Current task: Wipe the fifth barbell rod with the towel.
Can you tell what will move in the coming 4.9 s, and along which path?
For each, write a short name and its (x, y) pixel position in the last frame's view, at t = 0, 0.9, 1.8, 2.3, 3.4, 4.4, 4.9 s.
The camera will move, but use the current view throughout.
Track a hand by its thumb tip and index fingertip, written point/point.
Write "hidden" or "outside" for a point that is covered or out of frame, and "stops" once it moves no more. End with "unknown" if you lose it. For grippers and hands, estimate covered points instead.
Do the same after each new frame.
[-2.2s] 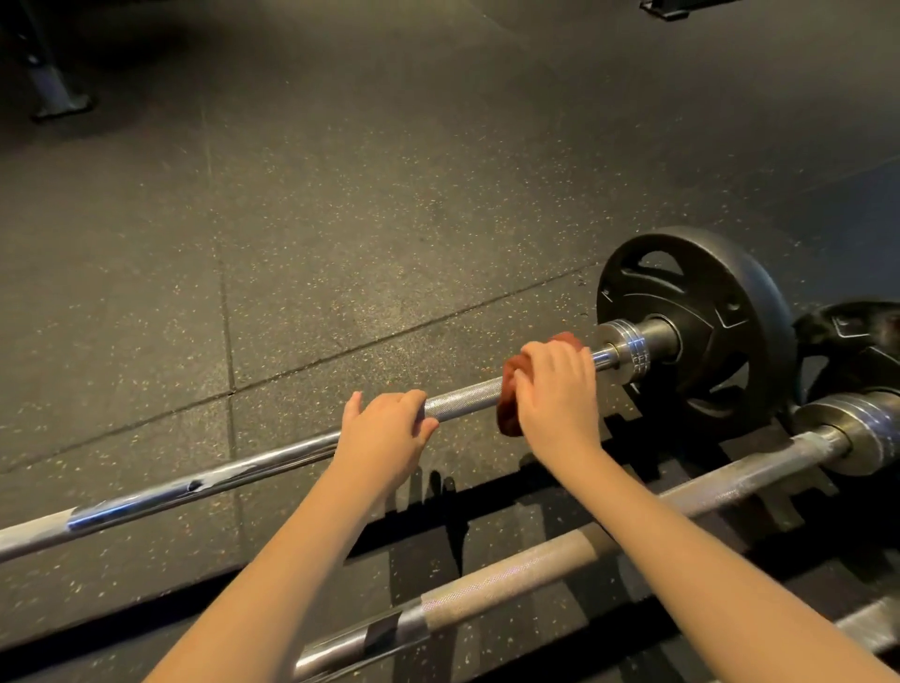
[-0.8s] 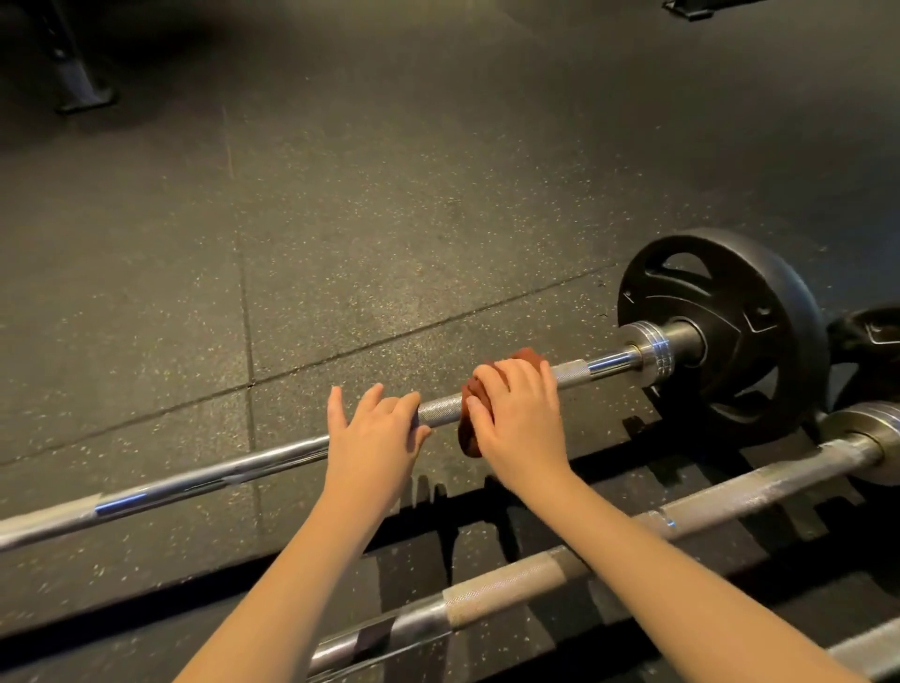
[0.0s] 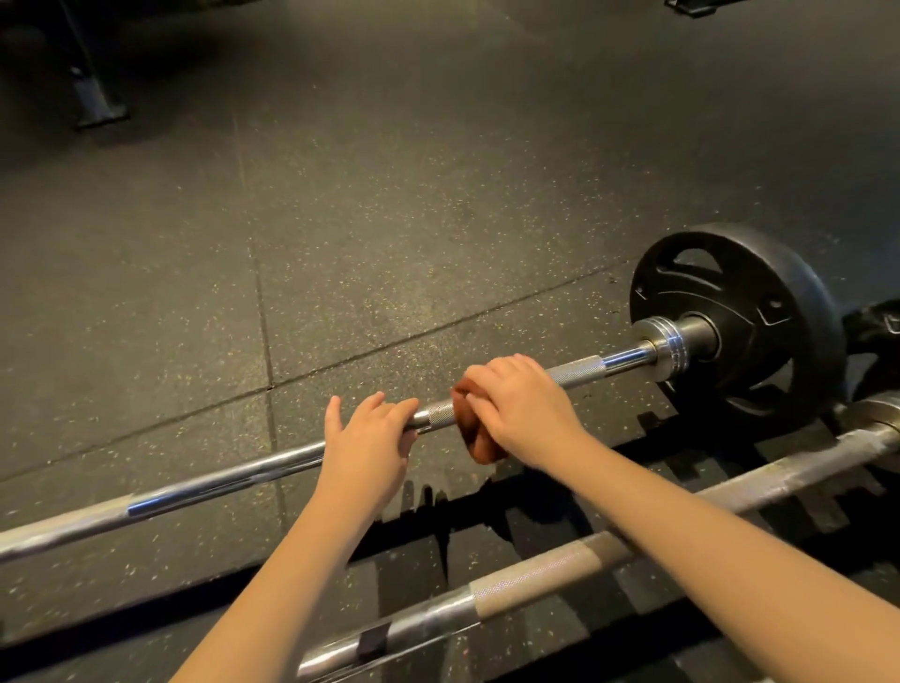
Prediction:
small reddish-brown towel: (480, 415) (471, 412) (551, 386) (565, 383) (556, 397) (517, 403) (465, 418)
left hand: (410, 417)/(415, 384) (413, 424)/(413, 400) (467, 402)/(452, 411) (461, 442)/(450, 422) (436, 436)/(432, 386) (421, 458)/(414, 402) (413, 442)/(405, 391)
right hand: (474, 390)/(478, 386) (444, 411)/(453, 407) (545, 367)/(542, 363) (563, 378)/(557, 368) (542, 374)/(546, 369) (505, 402)/(501, 385) (461, 381)/(462, 385)

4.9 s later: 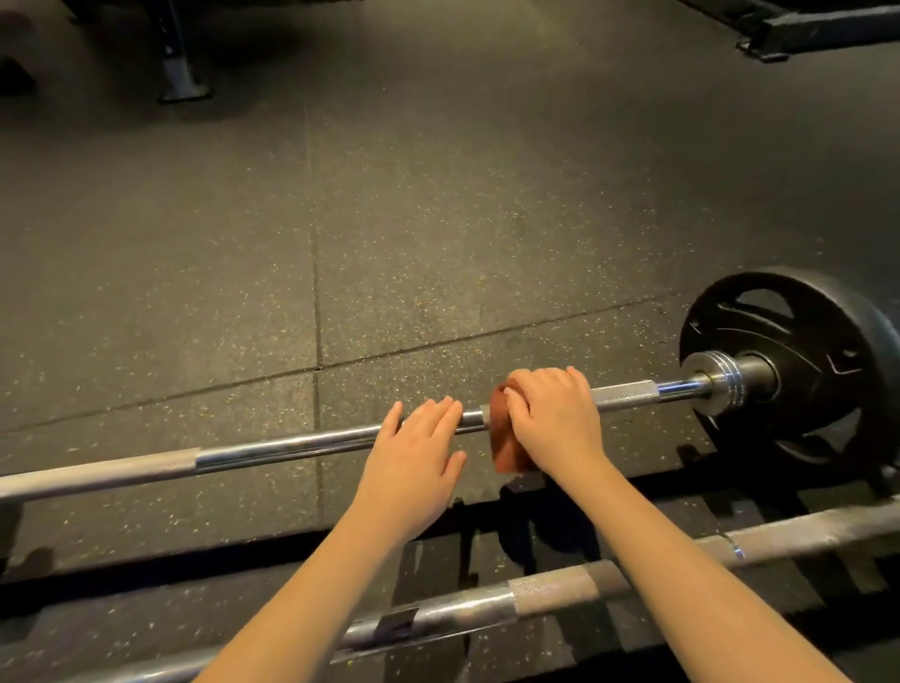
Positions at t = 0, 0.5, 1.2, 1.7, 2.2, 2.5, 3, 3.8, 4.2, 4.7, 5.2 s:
small reddish-brown towel: (512, 425) (510, 428) (608, 408) (582, 424) (592, 413) (541, 429) (517, 422) (482, 436) (485, 417) (457, 424) (375, 450)
left hand: (464, 441)/(459, 391) (473, 434)/(465, 408) (504, 419)/(492, 419) (485, 451)/(484, 425) (490, 430)/(487, 407) (455, 435)/(458, 407) (429, 441)/(442, 394) (370, 456)/(384, 402) (337, 463)/(341, 409) (333, 475)/(343, 415) (335, 466)/(340, 410)
right hand: (514, 389)/(511, 394) (516, 404)/(513, 401) (604, 384)/(601, 387) (581, 403)/(575, 393) (596, 383)/(594, 378) (539, 403)/(535, 390) (521, 386)/(521, 382) (484, 416)/(480, 394) (475, 412)/(475, 394) (439, 415)/(444, 402) (361, 427)/(375, 418)

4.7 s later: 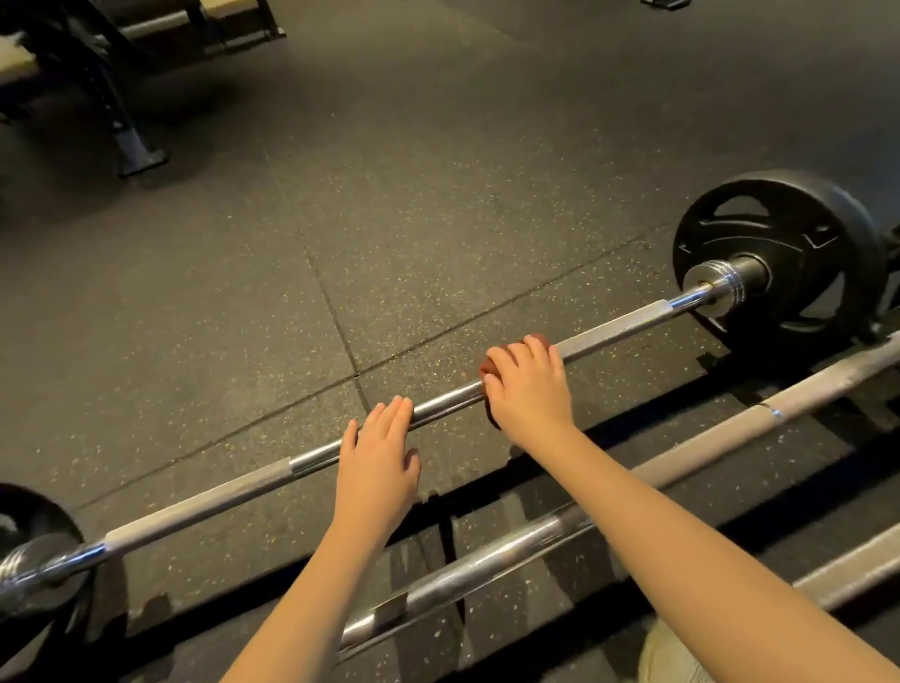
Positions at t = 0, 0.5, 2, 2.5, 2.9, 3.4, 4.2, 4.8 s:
small reddish-brown towel: (506, 375) (442, 415) (447, 398) (466, 400) (487, 394) (484, 384) (461, 386) (443, 405)
left hand: (413, 445)/(406, 392) (412, 437)/(402, 389) (368, 437)/(367, 419) (367, 475)/(361, 449) (364, 454)/(355, 421) (342, 443)/(346, 437) (353, 436)/(352, 427) (348, 474)/(347, 443)
right hand: (490, 370)/(489, 360) (426, 397)/(432, 389) (437, 405)/(438, 385) (466, 379)/(460, 366) (484, 363)/(482, 361) (486, 367)/(480, 363) (462, 394)/(457, 359) (451, 392)/(442, 383)

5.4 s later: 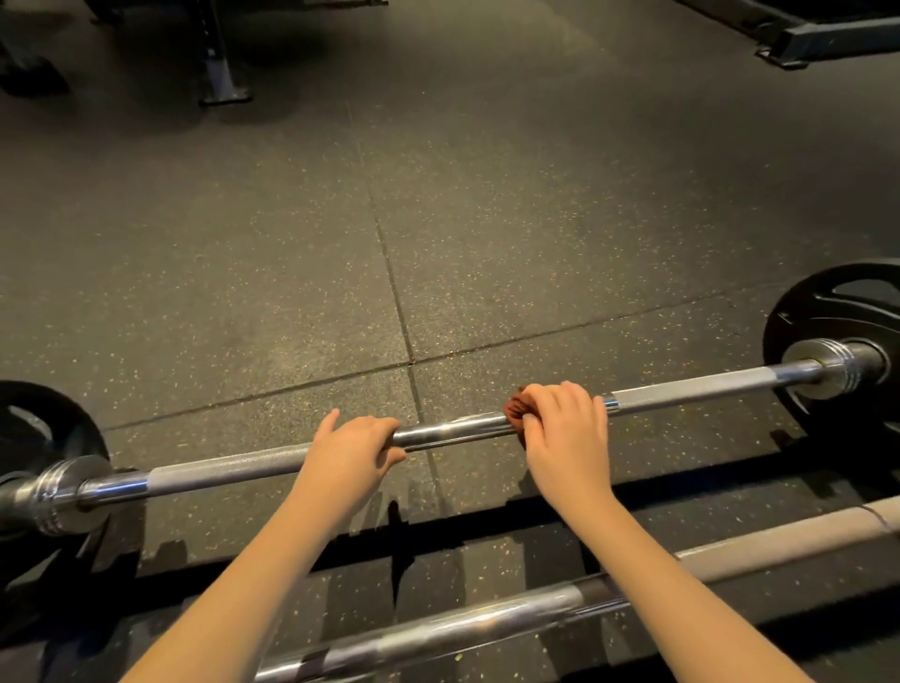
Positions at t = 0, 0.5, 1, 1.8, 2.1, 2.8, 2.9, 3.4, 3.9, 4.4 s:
small reddish-brown towel: (523, 414) (495, 428) (480, 423) (435, 438) (523, 427) (454, 440) (472, 441) (495, 437) (565, 422) (553, 418)
left hand: (405, 442)/(401, 429) (394, 470)/(391, 435) (385, 451)/(381, 429) (384, 464)/(378, 439) (387, 463)/(382, 441) (382, 466)/(378, 444) (384, 463)/(380, 446) (443, 435)/(436, 397) (454, 455)/(429, 402) (456, 459)/(432, 400)
right hand: (531, 415)/(523, 403) (497, 417)/(496, 408) (482, 386)/(483, 400) (421, 404)/(435, 421) (526, 394)/(525, 409) (441, 411)/(444, 410) (461, 409)/(461, 409) (491, 416)/(490, 409) (573, 396)/(573, 397) (554, 413)/(553, 414)

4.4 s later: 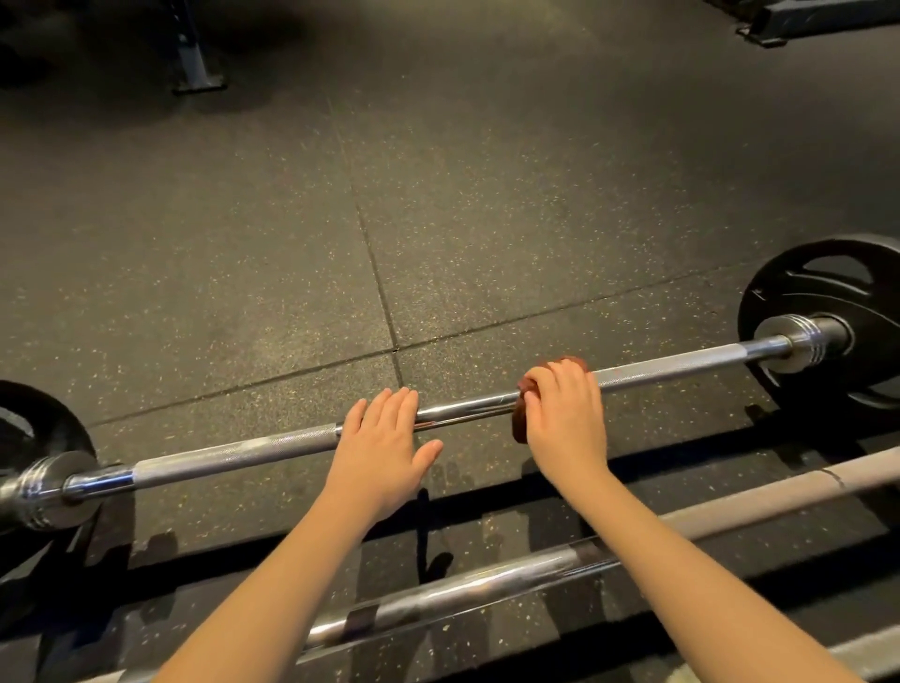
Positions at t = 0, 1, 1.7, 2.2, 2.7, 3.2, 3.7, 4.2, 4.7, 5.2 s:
small reddish-brown towel: (533, 397) (476, 417) (434, 426) (390, 427) (361, 437) (375, 438) (312, 444) (290, 453) (276, 449) (263, 445)
left hand: (437, 438)/(415, 383) (363, 462)/(342, 404) (337, 467)/(323, 412) (334, 467)/(320, 412) (329, 466)/(319, 416) (323, 476)/(324, 417) (231, 468)/(228, 427) (223, 471)/(230, 426) (210, 460)/(213, 428) (213, 499)/(197, 470)
right hand: (533, 392)/(533, 393) (469, 386)/(472, 387) (439, 390)/(431, 375) (380, 434)/(378, 388) (345, 462)/(346, 406) (353, 416)/(373, 393) (302, 437)/(306, 426) (283, 438)/(296, 422) (273, 463)/(278, 428) (245, 456)/(267, 446)

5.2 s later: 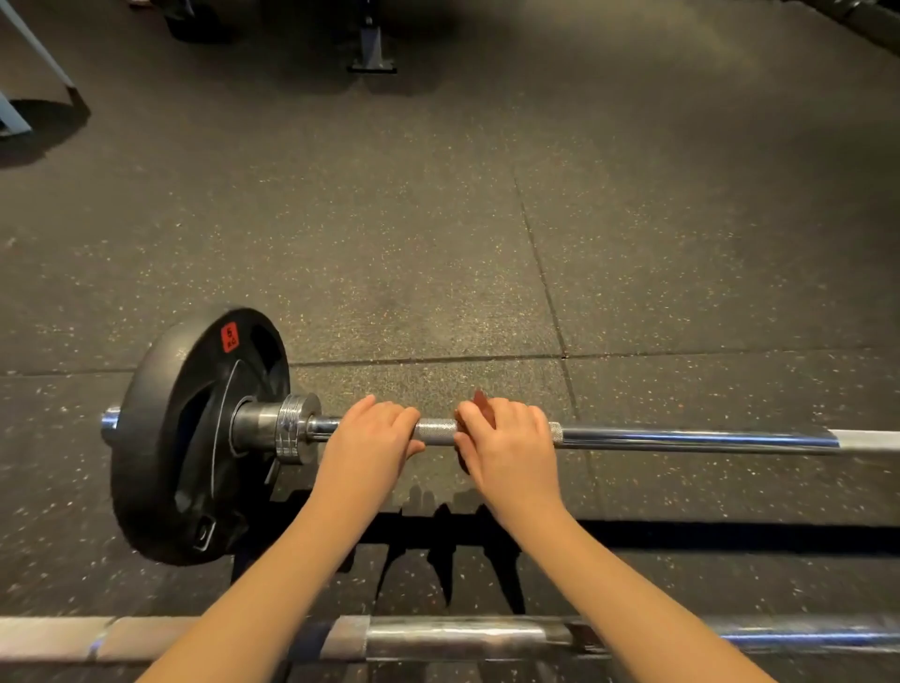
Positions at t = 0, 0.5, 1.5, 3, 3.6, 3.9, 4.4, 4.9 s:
small reddish-brown towel: (475, 428) (465, 445) (457, 444) (525, 434) (559, 442) (534, 435) (529, 444) (560, 448)
left hand: (411, 468)/(405, 436) (407, 468)/(402, 435) (404, 461)/(401, 425) (478, 440)/(459, 412) (475, 437)/(453, 421) (472, 437)/(454, 416) (473, 441)/(458, 416) (464, 457)/(457, 413)
right hand: (463, 434)/(473, 429) (459, 399)/(469, 412) (453, 406)/(451, 406) (521, 426)/(517, 419) (564, 428)/(560, 422) (531, 432)/(523, 417) (525, 435)/(524, 418) (561, 459)/(552, 433)

